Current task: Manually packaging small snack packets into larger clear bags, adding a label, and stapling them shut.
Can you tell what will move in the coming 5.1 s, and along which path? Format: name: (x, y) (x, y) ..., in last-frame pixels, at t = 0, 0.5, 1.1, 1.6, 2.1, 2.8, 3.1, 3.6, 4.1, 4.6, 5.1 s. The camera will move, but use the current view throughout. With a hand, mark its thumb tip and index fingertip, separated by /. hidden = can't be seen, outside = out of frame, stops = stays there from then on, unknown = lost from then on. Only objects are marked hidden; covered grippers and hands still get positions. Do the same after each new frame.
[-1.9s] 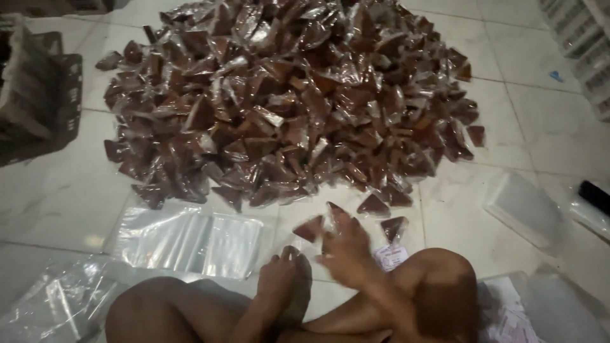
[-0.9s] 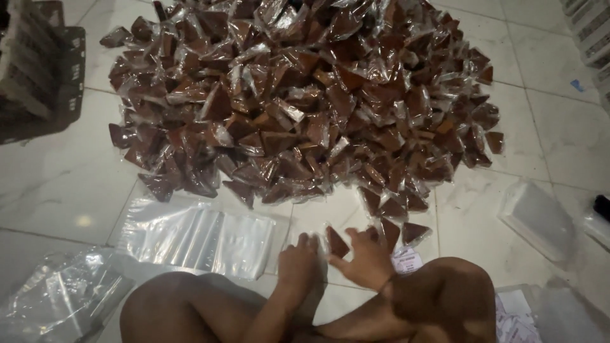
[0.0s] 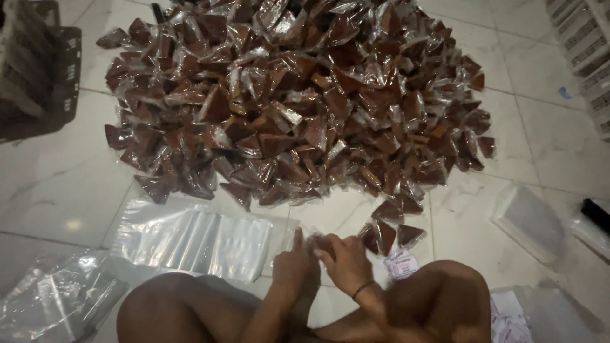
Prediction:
clear plastic packaging bag: (295, 238) (298, 237) (320, 237) (326, 229) (322, 230) (322, 230) (322, 230) (311, 234) (306, 229) (309, 227) (319, 236)
wrapped brown triangular snack: (324, 247) (331, 242) (322, 238) (321, 231) (321, 231) (321, 231) (321, 231) (321, 231) (321, 231) hidden hidden
wrapped brown triangular snack: (369, 238) (369, 238) (369, 238) (371, 236) (321, 279) (337, 288) (338, 271) (350, 222) (331, 248) (325, 231) (318, 233)
wrapped brown triangular snack: (386, 211) (386, 211) (386, 211) (386, 211) (392, 209) (359, 269) (358, 270) (354, 223) (337, 249) (329, 233) hidden
left hand: (313, 263)/(314, 241) (308, 254)/(308, 239) (330, 264)/(341, 251) (330, 270)/(341, 242) (306, 264)/(331, 246) (324, 268)/(332, 232) (334, 255)/(323, 217) (320, 263)/(288, 233) (314, 263)/(286, 236) (334, 264)/(316, 219) (351, 270)/(349, 254)
right hand: (320, 254)/(326, 243) (338, 253)/(338, 222) (336, 257)/(336, 235) (366, 251)/(366, 236) (393, 216)/(386, 212) (363, 287)/(357, 256) (356, 281)/(350, 253) (354, 236)/(363, 214) (337, 264)/(337, 240) (328, 252)/(321, 245) (339, 239)/(329, 225)

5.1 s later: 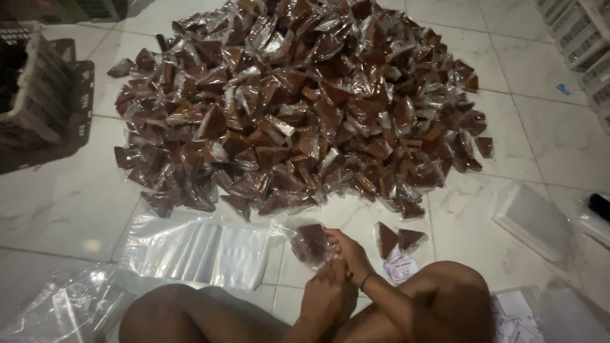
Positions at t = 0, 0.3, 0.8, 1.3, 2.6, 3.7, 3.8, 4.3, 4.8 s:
clear plastic packaging bag: (309, 244) (301, 237) (295, 237) (295, 237) (303, 242) (309, 245) (311, 246) (305, 241) (297, 237)
wrapped brown triangular snack: (385, 239) (364, 244) (331, 252) (333, 243) (343, 230) (327, 255) hidden hidden hidden
wrapped brown triangular snack: (410, 239) (410, 239) (410, 239) (410, 239) (410, 239) (410, 239) (410, 239) (411, 238) (328, 257)
wrapped brown triangular snack: hidden hidden (365, 188) (357, 246) (346, 228) (331, 256) hidden hidden hidden
left hand: (343, 276)/(341, 261) (326, 260)/(318, 246) (340, 261)/(338, 253) (336, 257)/(338, 229) (328, 278)/(323, 254) (339, 285)/(345, 263) (339, 292)/(347, 269) (312, 286)/(315, 256) (342, 261)/(330, 237)
right hand: (332, 246)/(322, 233) (353, 241)/(368, 237) (362, 209)/(362, 195) (360, 235)/(347, 225) (344, 240)/(343, 220) (342, 272)/(345, 245) (347, 259)/(339, 242) (395, 257)/(369, 243) (376, 212)/(362, 193)

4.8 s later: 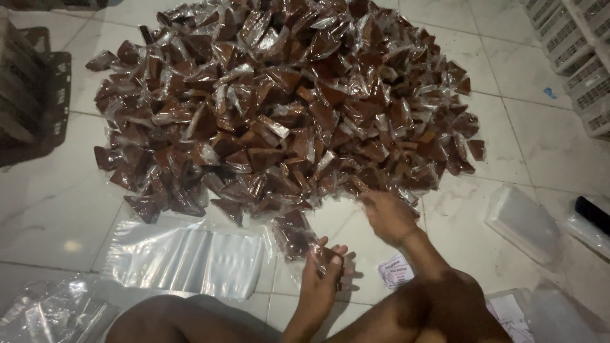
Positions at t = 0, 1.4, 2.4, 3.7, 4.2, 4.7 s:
wrapped brown triangular snack: (327, 259) (324, 255) (341, 242) (314, 262) hidden hidden
wrapped brown triangular snack: (360, 191) (339, 249) (346, 238) (319, 258) hidden hidden
white printed paper label: hidden hidden hidden (390, 271) (386, 266) (371, 256)
left hand: (338, 262)/(325, 238) (332, 261)/(324, 240) (316, 278)/(308, 257) (333, 294)/(337, 297) (332, 273)/(324, 262) (329, 280)/(326, 274)
right hand: (371, 213)/(357, 194) (336, 265)/(332, 235) (345, 251)/(348, 238) (325, 256)/(316, 243) (394, 276)/(396, 246) (380, 247)/(379, 243)

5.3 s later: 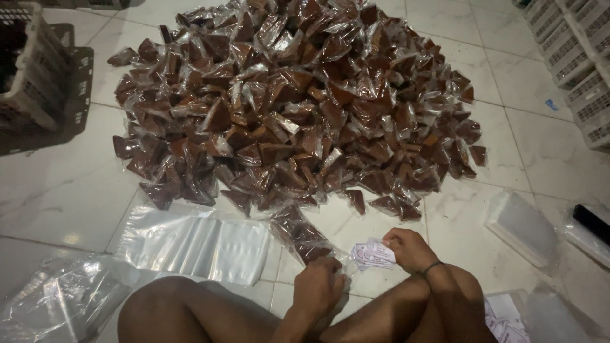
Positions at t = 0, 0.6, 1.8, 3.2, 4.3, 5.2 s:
clear plastic packaging bag: (309, 242) (309, 243) (313, 249) (299, 233) (319, 251) (322, 254)
white printed paper label: (379, 252) (349, 271) (340, 270) (336, 247) (325, 256) (319, 249)
left hand: (340, 279)/(336, 270) (353, 284)/(350, 289) (361, 296)/(360, 293) (346, 259)/(328, 243) (315, 255)/(297, 226) (317, 245)/(300, 220)
right hand: (387, 242)/(384, 246) (358, 281)/(352, 273) (352, 277)/(349, 275) (332, 254)/(329, 241) (326, 255)/(326, 235) (326, 277)/(325, 239)

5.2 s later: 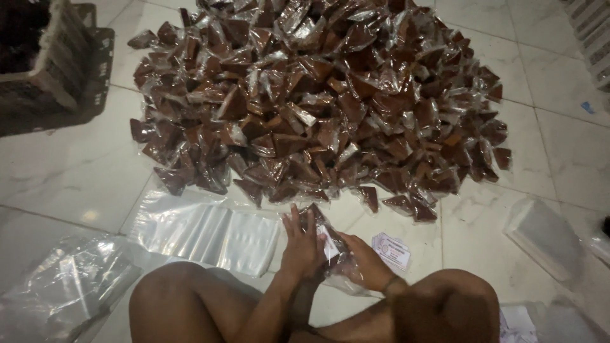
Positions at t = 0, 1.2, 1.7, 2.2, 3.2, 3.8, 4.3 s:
clear plastic packaging bag: (330, 248) (302, 223) (306, 226) (300, 227) (300, 227) (301, 231) (307, 233)
white printed paper label: (328, 243) (299, 224) stops
wrapped brown triangular snack: hidden hidden (369, 236) (333, 265) (340, 256) (341, 220) (349, 229)
wrapped brown triangular snack: hidden hidden hidden (327, 217) (352, 249) (345, 221) (353, 231)
left hand: (326, 238)/(310, 213) (333, 263)/(328, 251) (343, 272)/(328, 237) (331, 270)/(330, 240) (340, 277)/(322, 235) (324, 264)/(320, 252) (319, 282)/(321, 276)
right hand: (333, 271)/(334, 233) (334, 116)/(344, 93) (383, 165)/(390, 150) (336, 238)/(339, 257) (347, 253)/(347, 217) (355, 234)/(349, 202) (357, 249)/(354, 223)

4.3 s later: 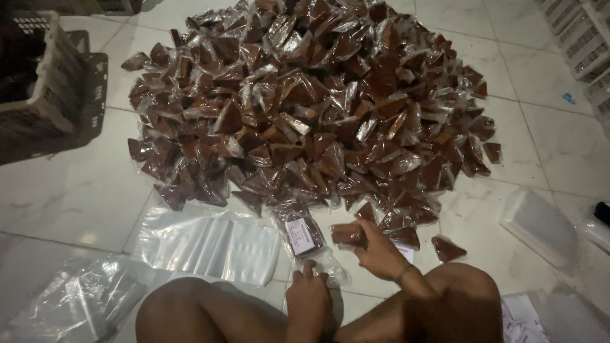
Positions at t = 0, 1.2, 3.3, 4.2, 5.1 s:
clear plastic packaging bag: (307, 242) (311, 245) (377, 300) (381, 296) (377, 314)
wrapped brown triangular snack: (347, 234) (333, 261) hidden hidden hidden
wrapped brown triangular snack: (351, 235) (337, 263) hidden hidden hidden
left hand: (323, 289)/(324, 284) (349, 296)/(358, 279) (353, 275)/(360, 282) (374, 320)/(378, 298) (370, 305)/(370, 306)
right hand: (356, 253)/(351, 228) (339, 269)/(340, 257) (401, 337)/(412, 342) (425, 288)/(432, 274) (407, 307)/(419, 309)

